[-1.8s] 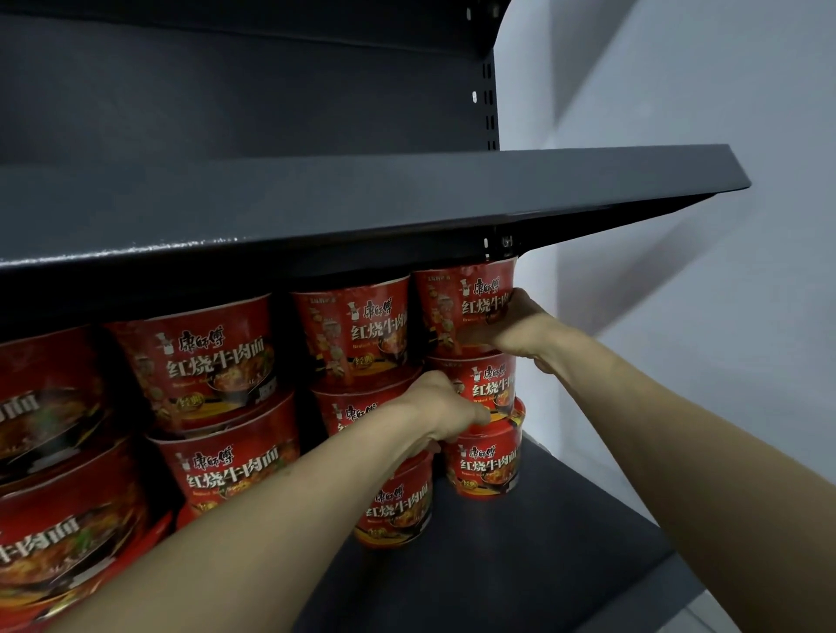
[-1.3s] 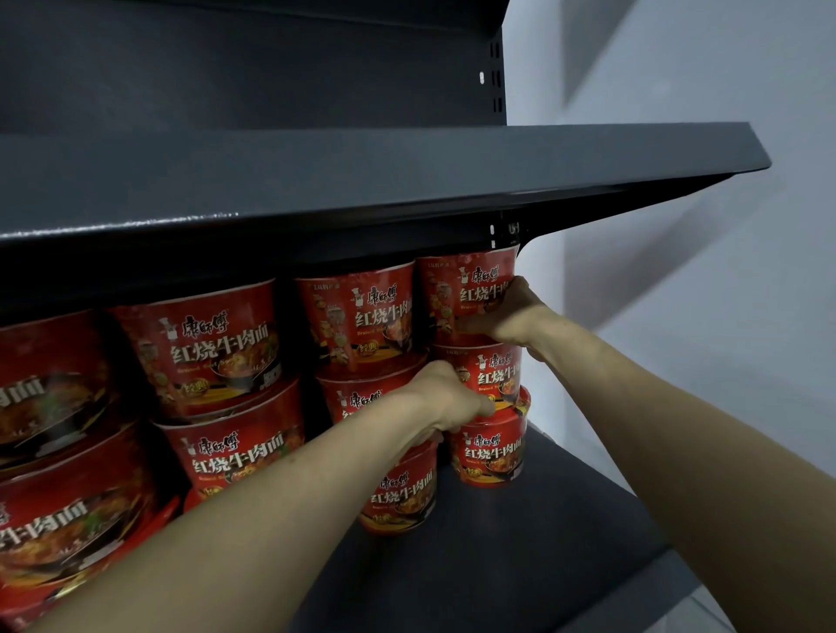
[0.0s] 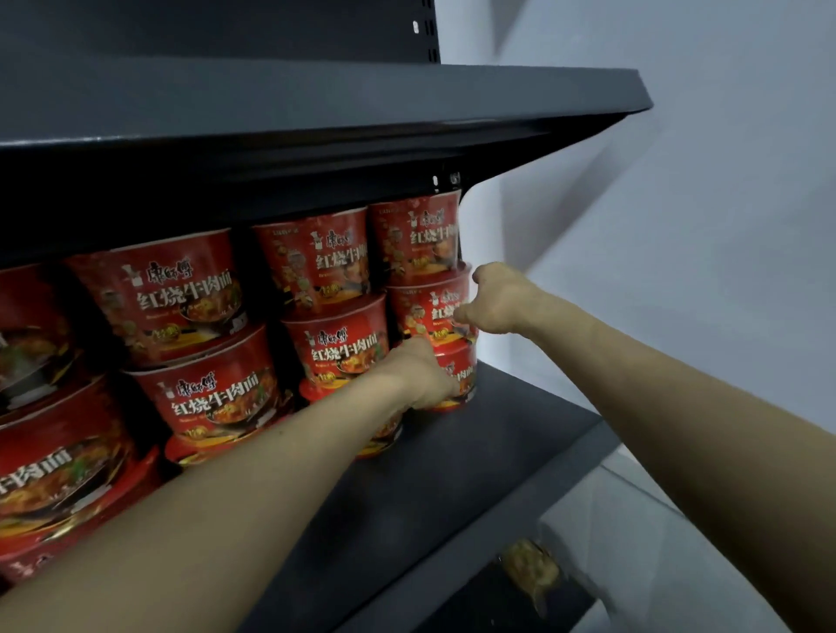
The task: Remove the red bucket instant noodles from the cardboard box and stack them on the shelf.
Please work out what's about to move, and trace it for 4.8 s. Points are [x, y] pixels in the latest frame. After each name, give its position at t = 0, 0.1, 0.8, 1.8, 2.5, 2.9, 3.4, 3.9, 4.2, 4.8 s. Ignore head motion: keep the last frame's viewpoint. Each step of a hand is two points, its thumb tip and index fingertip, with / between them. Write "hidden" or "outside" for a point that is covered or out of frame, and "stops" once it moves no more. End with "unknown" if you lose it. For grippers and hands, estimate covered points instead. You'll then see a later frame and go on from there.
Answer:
left hand: [465, 385]/[439, 359] [464, 416]/[447, 386] outside outside outside outside outside outside outside outside
right hand: [455, 304]/[469, 289] [474, 339]/[492, 319] outside outside outside outside outside outside outside outside

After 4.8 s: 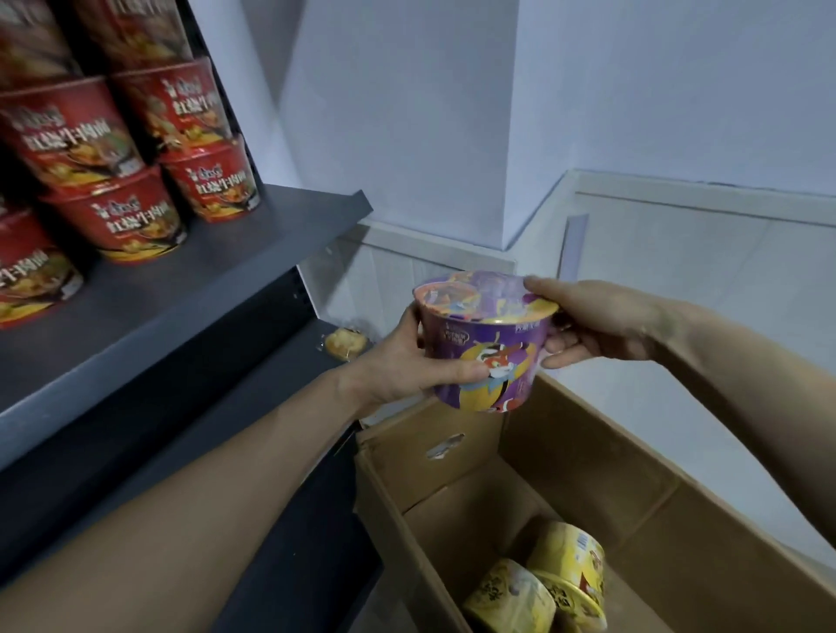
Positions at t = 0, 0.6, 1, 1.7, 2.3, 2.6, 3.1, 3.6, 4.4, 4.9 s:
purple noodle bucket: [483, 343] [192, 328] outside hidden hidden hidden hidden outside outside outside
left hand: [483, 376]/[456, 305] [212, 383]/[186, 294] outside unknown
right hand: [520, 277]/[523, 322] [239, 289]/[232, 290] unknown

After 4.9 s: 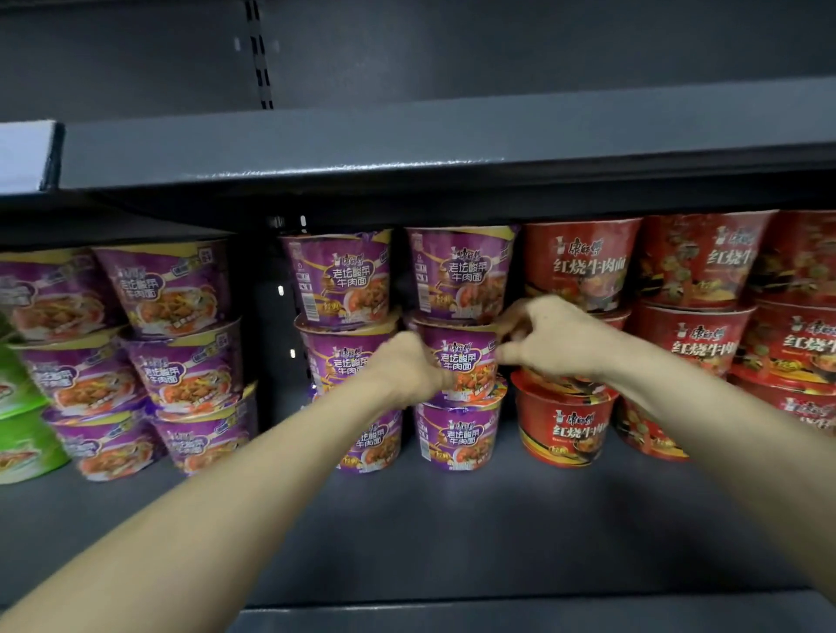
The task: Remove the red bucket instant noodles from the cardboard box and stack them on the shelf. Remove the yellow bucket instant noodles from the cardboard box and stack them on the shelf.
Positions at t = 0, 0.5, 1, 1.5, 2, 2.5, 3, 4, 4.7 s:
left hand: [460, 377]/[435, 375] [455, 416]/[436, 401] [367, 435]/[354, 422] [176, 484]/[176, 464] [270, 630]/[271, 594] outside unknown
right hand: [489, 355]/[494, 339] [464, 442]/[476, 448] [390, 459]/[398, 454] [203, 526]/[224, 513] outside unknown

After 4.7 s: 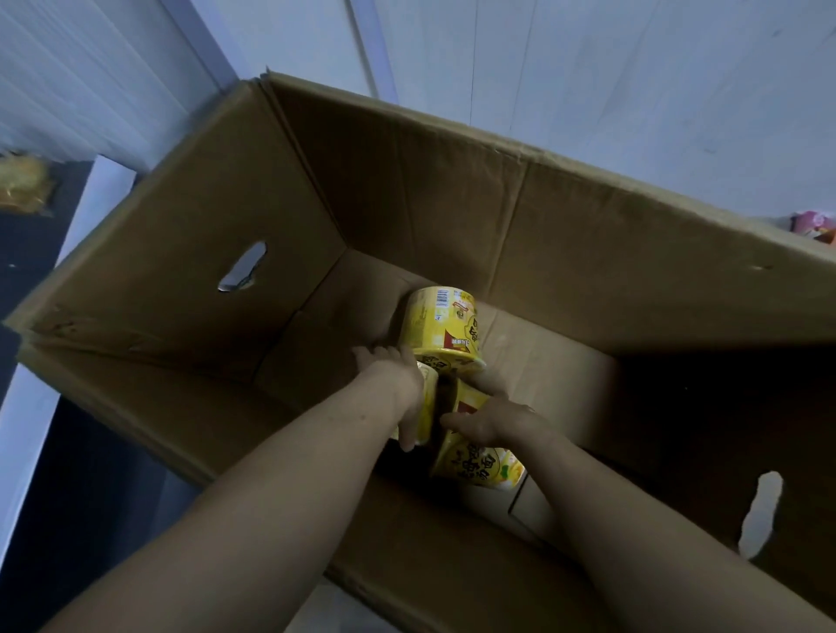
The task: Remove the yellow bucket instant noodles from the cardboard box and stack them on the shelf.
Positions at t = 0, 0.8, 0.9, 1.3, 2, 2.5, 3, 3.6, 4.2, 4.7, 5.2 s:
yellow noodle bucket: [415, 405] [433, 426] [442, 421] [467, 406] [474, 396] [492, 413] hidden hidden hidden hidden hidden
yellow noodle bucket: [478, 444] [543, 414] [563, 402] [569, 461] [537, 447] [537, 447] [537, 447] hidden hidden hidden hidden
left hand: [406, 444]/[399, 340] [443, 415]/[403, 355] [445, 404]/[399, 353] [462, 381]/[434, 379] [459, 342]/[451, 389] outside/[383, 325] unknown
right hand: [438, 416]/[505, 399] [514, 394]/[548, 374] [538, 380]/[563, 370] [532, 438]/[570, 402] [502, 428]/[495, 367] [654, 569]/[530, 335] unknown

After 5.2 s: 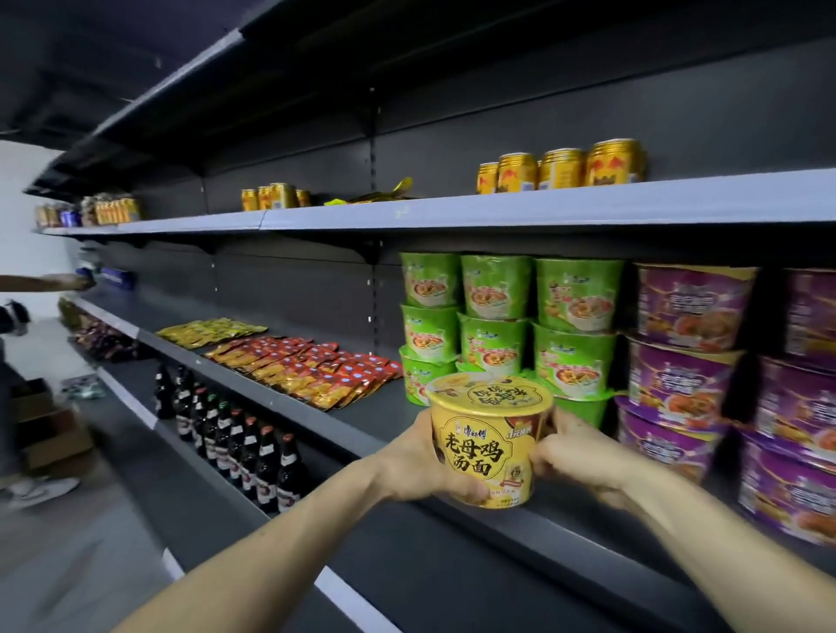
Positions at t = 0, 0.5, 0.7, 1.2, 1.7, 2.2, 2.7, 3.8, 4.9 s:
yellow noodle bucket: [489, 440] [424, 414] [411, 407] [417, 414] [420, 414] [417, 400] [427, 391] [436, 386] [440, 385]
left hand: [482, 492]/[475, 428] [375, 425]/[375, 380] [355, 410]/[362, 371] [364, 414]/[373, 375] [350, 407]/[371, 374] [345, 390]/[372, 363] [366, 386]/[376, 357] [378, 380]/[378, 358] [379, 381]/[380, 358]
right hand: [534, 468]/[517, 418] [415, 414]/[415, 380] [391, 400]/[393, 374] [388, 397]/[397, 373] [372, 392]/[389, 367] [368, 375]/[378, 360] [381, 373]/[394, 364] [380, 375]/[400, 371] [379, 374]/[403, 372]

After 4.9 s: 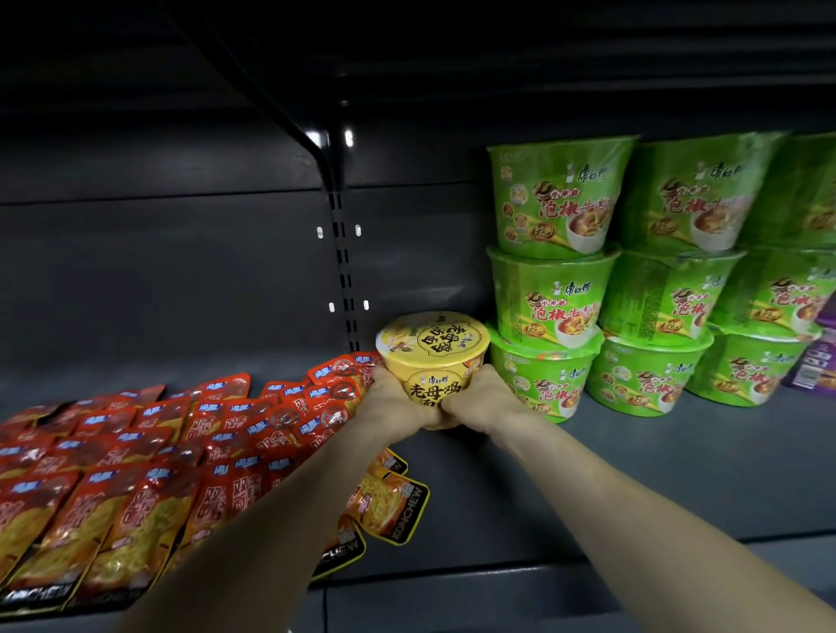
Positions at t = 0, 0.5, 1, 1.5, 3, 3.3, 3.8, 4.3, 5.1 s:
yellow noodle bucket: [432, 368] [428, 364] [405, 354] [405, 354] hidden hidden hidden hidden hidden
left hand: [455, 418]/[391, 372] [441, 423]/[385, 384] [564, 422]/[547, 409] outside unknown
right hand: [445, 405]/[470, 382] [449, 420]/[468, 405] [644, 488]/[629, 455] outside unknown

